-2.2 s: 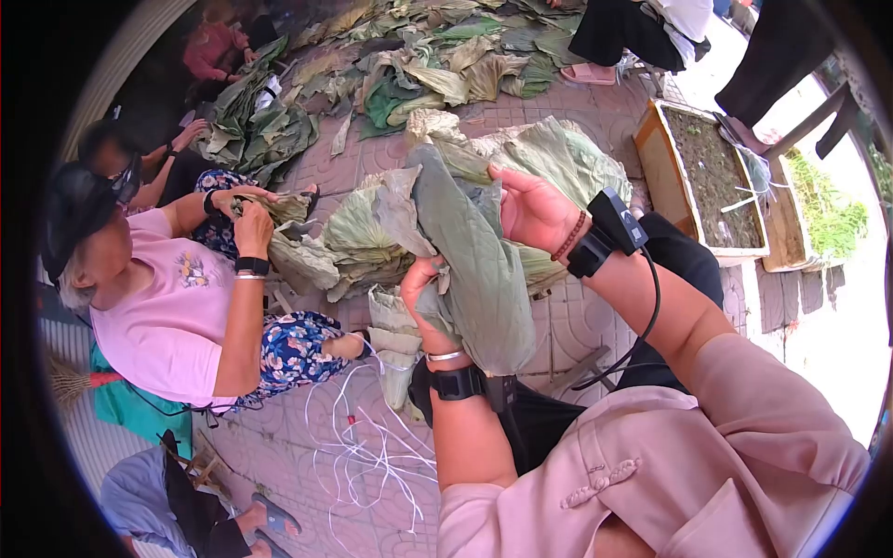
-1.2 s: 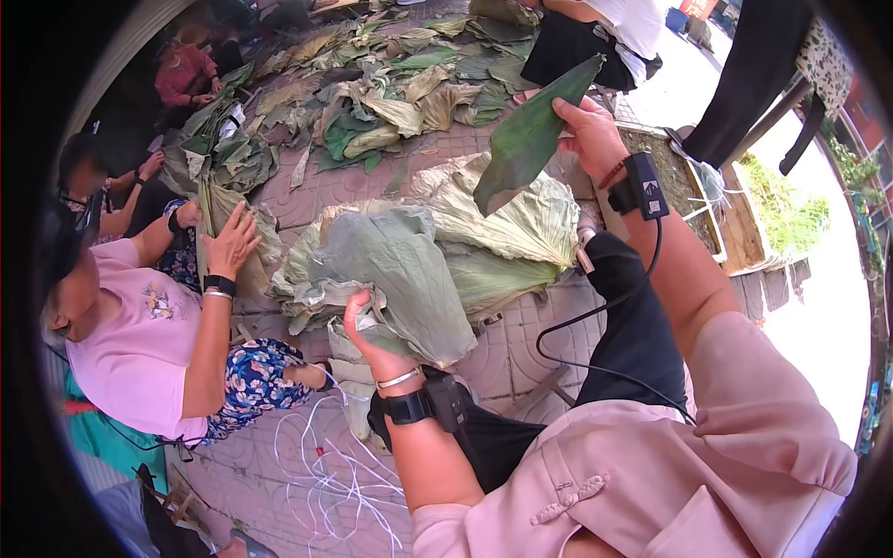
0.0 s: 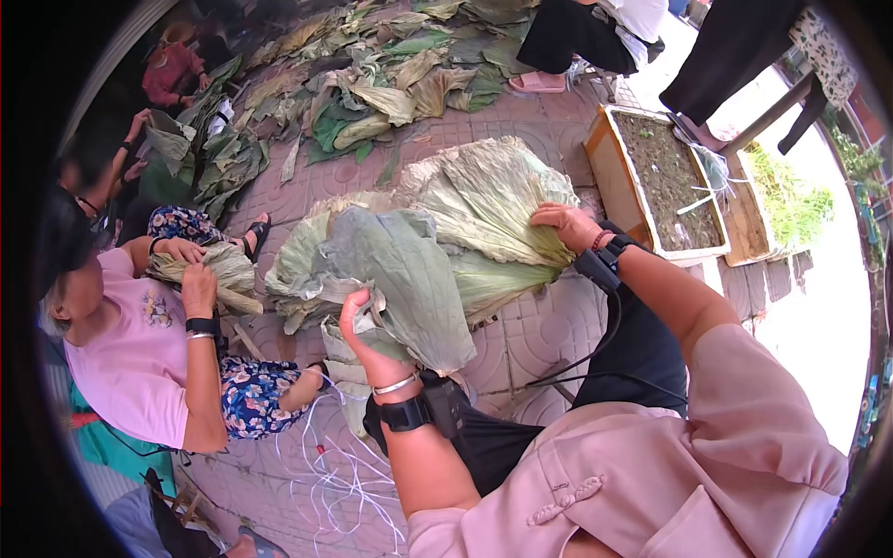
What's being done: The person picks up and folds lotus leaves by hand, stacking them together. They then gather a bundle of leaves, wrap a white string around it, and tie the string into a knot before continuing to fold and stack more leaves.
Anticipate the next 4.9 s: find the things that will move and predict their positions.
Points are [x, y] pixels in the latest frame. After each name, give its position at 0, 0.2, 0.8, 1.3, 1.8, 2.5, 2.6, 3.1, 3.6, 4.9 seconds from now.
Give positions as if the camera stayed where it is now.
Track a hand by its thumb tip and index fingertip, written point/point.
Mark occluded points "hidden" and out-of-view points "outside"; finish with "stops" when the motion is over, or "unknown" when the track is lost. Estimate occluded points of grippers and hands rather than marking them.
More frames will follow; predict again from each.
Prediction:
grey-green lotus leaf: [398, 282] [399, 279] [396, 280] [403, 292] [384, 289] [370, 272] [385, 269] [450, 243] [453, 263] [477, 230]
tan dried lotus leaf: hidden hidden hidden hidden hidden hidden hidden [346, 295] [355, 293] [336, 274]
left hand: [356, 298]/[373, 284] [355, 296]/[374, 281] [356, 296]/[375, 283] [367, 298]/[385, 284] [359, 297]/[379, 278] [391, 293]/[380, 264] [403, 292]/[383, 260] [357, 306]/[359, 283] [367, 304]/[371, 279] [360, 292]/[346, 273]
right hand: [554, 223]/[535, 221] [561, 215]/[538, 204] [499, 225]/[496, 212] [436, 253]/[407, 271] [420, 329]/[419, 279] [424, 298]/[422, 289] [426, 283]/[425, 283] [504, 207]/[500, 207] [482, 212]/[472, 212] [481, 273]/[468, 247]

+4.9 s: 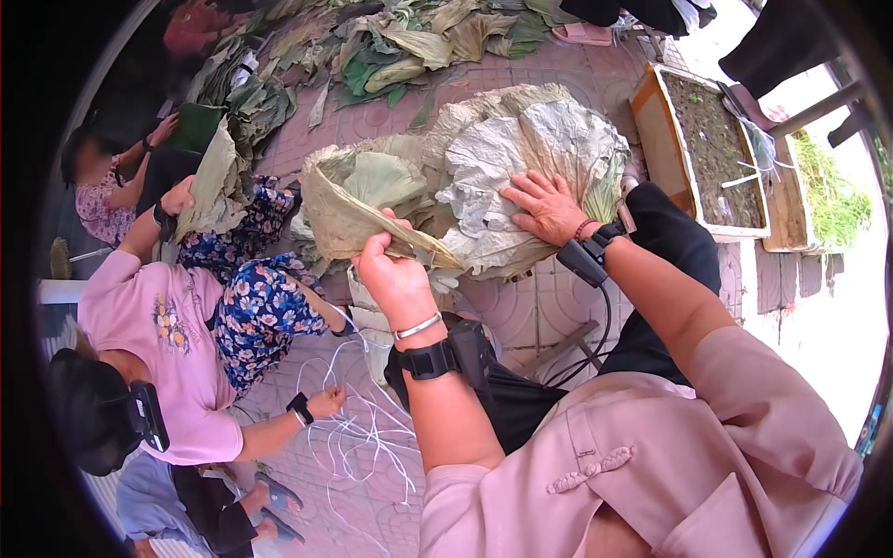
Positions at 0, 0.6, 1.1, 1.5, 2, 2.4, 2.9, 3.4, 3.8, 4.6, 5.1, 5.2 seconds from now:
grey-green lotus leaf: [516, 174] [515, 179] [477, 184] stops
tan dried lotus leaf: [360, 212] [335, 251] [416, 178] [441, 184] [499, 174] [540, 160] [541, 149] [534, 145] [537, 140] [555, 144] stops
left hand: [385, 232]/[371, 212] [361, 264]/[343, 248] [410, 219]/[419, 201] [444, 219]/[444, 199] [502, 204]/[471, 179] [531, 204]/[506, 187] [553, 229]/[538, 210] [561, 241]/[551, 229] [551, 224]/[538, 213] [391, 365]/[384, 363] [400, 334]/[367, 329] [394, 338]/[366, 332]
right hand: [518, 221]/[506, 192] [494, 243]/[477, 213] [468, 198]/[455, 206] [486, 201]/[462, 197] [541, 190]/[520, 149] [578, 180]/[564, 147] [577, 155]/[572, 125] [562, 178]/[554, 150] [545, 201]/[538, 173] [550, 197]/[542, 169] stops

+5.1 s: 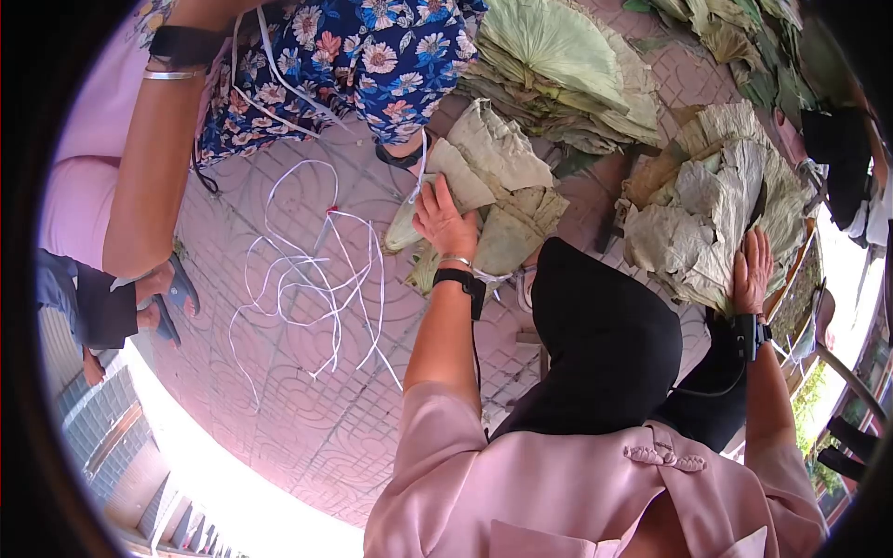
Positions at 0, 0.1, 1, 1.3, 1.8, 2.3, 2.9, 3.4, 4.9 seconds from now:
rolled bundle of dried lotus leaves: [453, 174] [451, 176] [830, 315] [856, 365] [838, 418] [814, 423] [800, 404] [799, 429] [790, 432]
white string: [417, 193] [416, 190] [648, 350] [748, 380] [783, 372] [785, 427] [765, 428] [770, 448] [764, 437]
left hand: [470, 212]/[440, 178] [462, 211]/[435, 180] [789, 488]/[824, 399] [846, 455]/[862, 400] [806, 515]/[814, 445] [786, 497]/[789, 444] [781, 463]/[774, 435] [779, 485]/[779, 458] [764, 495]/[768, 455]
right hand: [740, 255]/[751, 230] [740, 255]/[751, 230] [791, 408]/[792, 346] [744, 510]/[781, 417] [806, 499]/[804, 480] [780, 501]/[775, 497] [767, 493]/[760, 493] [791, 498]/[778, 495] [792, 491]/[781, 491]

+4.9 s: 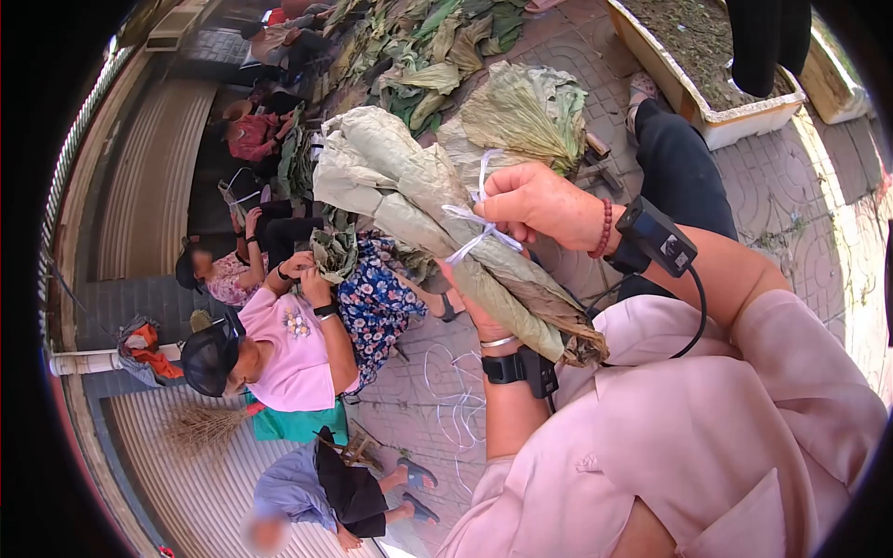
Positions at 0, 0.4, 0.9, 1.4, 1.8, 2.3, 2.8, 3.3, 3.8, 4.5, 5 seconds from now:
rolled bundle of dried lotus leaves: [446, 223] [436, 245] [438, 237] [451, 237] [406, 253] [327, 355] [309, 404] [383, 294] [421, 168] [399, 148] [427, 151]
white string: [487, 227] [496, 175] [474, 229] [473, 233] [510, 193] [524, 138] [393, 250] hidden hidden hidden hidden
left hand: [440, 263]/[485, 229] [440, 268]/[457, 239] [442, 266]/[467, 234] [470, 265]/[485, 238] [432, 265]/[463, 213] [356, 352]/[352, 302] [336, 409]/[329, 359] [383, 323]/[396, 290] [411, 213]/[434, 175] [430, 207]/[439, 190] [430, 203]/[436, 188]
right hand: [477, 209]/[490, 220] [511, 134]/[517, 145] [499, 221]/[495, 222] [499, 235]/[494, 232] [539, 149]/[539, 151] [573, 70]/[568, 68] [401, 284]/[389, 283] [404, 265]/[411, 265] [468, 172]/[459, 150] [439, 166]/[432, 140] [437, 151]/[434, 138]

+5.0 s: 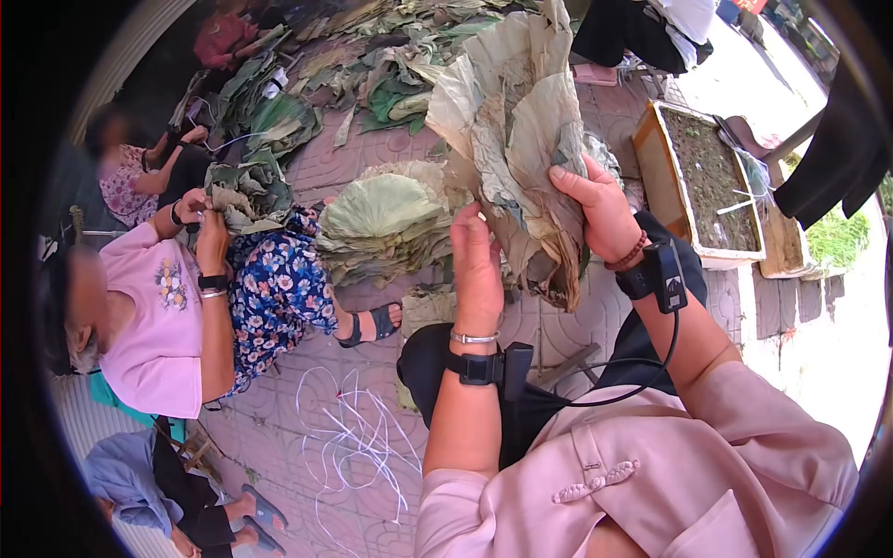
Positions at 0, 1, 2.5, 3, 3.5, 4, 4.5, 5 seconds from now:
rolled bundle of dried lotus leaves: [523, 160] [473, 183] [503, 223] [468, 244] [477, 245] [471, 244] [464, 249] [466, 251]
pale fan-shaped lotus leaf: hidden [434, 160] [391, 282] [361, 291] [427, 305] stops
large green lotus leaf with pale underside: hidden hidden [507, 169] [504, 187] [519, 198] [525, 196] [517, 206] [520, 210]
left hand: [482, 223]/[482, 206] [465, 226]/[472, 209] [458, 276]/[446, 251] [438, 256]/[459, 233] [457, 238]/[484, 222] [435, 248]/[472, 219] [430, 250]/[466, 224] unknown
right hand: [556, 172]/[546, 153] [553, 194]/[560, 167] [583, 165]/[571, 147] [577, 188]/[568, 177] [563, 225]/[571, 187] [527, 238]/[524, 223] [536, 280]/[520, 238] [538, 278]/[520, 238]

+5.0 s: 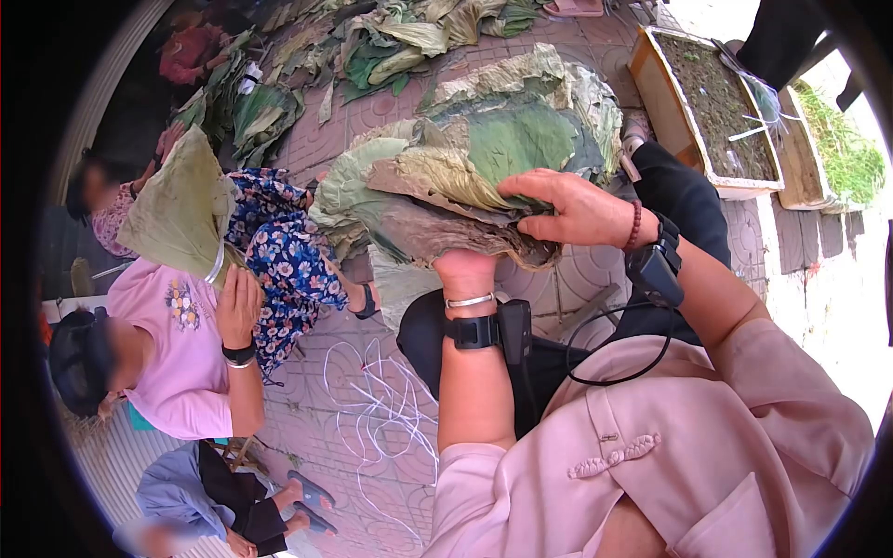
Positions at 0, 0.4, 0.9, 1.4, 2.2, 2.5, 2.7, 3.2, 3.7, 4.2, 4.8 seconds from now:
rolled bundle of dried lotus leaves: [446, 212] [444, 211] [444, 200] [386, 219] [383, 201] [379, 206] [384, 208] [372, 207] [403, 215] [381, 224] [387, 220]
large green lotus leaf with pale underside: [488, 160] [480, 158] [480, 146] [477, 19] [550, 98] [551, 110] stops
brown dried lotus leaf: hidden hidden hidden [406, 182] [397, 174] [400, 172] [402, 172] [418, 159] [426, 168] [515, 104] [530, 117]
right hand: [529, 230]/[503, 188] [495, 218]/[494, 189] [475, 206]/[492, 189] [548, 35]/[541, 12] [566, 147]/[562, 110] [515, 191]/[510, 162] [543, 128]/[535, 119] [471, 269]/[442, 240] [461, 186]/[455, 180] [582, 106]/[579, 99] [586, 131]/[592, 112]

